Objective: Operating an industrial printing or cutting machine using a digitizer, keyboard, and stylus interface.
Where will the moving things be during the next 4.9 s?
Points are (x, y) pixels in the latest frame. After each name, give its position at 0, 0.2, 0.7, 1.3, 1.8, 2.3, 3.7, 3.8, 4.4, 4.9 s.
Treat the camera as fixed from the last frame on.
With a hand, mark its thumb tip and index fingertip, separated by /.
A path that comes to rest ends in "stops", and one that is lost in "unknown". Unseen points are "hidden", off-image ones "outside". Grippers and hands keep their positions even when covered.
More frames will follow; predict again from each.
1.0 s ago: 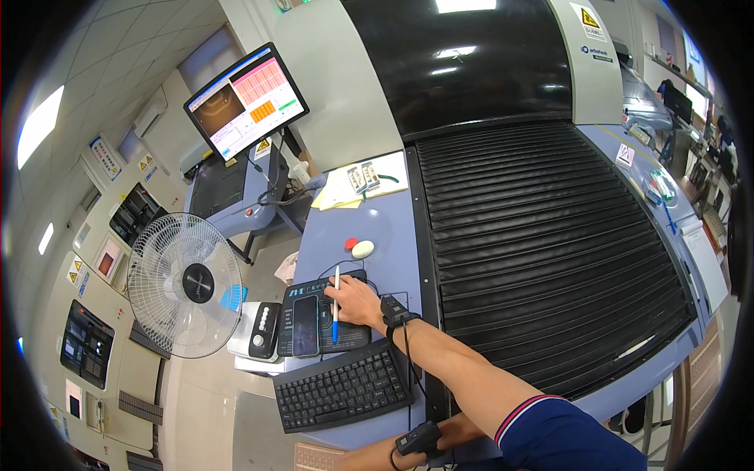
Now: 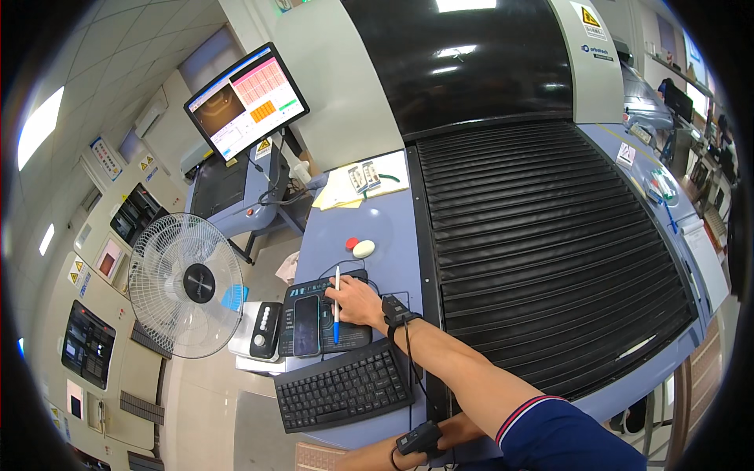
left hand: (442, 428)/(446, 427) (438, 427)/(443, 426) (445, 431)/(449, 430) (447, 433)/(450, 433) (444, 430)/(449, 431) (450, 429)/(455, 431) (456, 426)/(461, 430) (457, 425)/(463, 429) (317, 416)/(322, 413) (313, 412)/(293, 395)

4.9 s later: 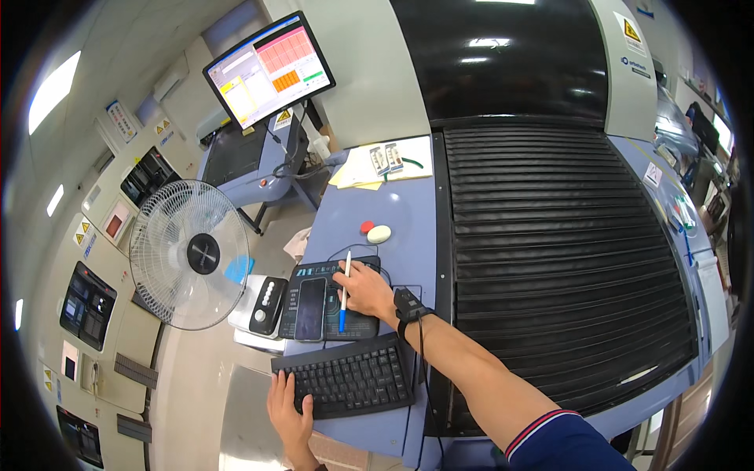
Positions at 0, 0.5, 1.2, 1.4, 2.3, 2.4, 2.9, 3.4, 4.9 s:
left hand: (306, 395)/(287, 376) (304, 393)/(293, 373) (351, 393)/(337, 374) (337, 408)/(331, 397) (315, 414)/(315, 407) (315, 415)/(314, 407) (311, 418)/(320, 408) stops

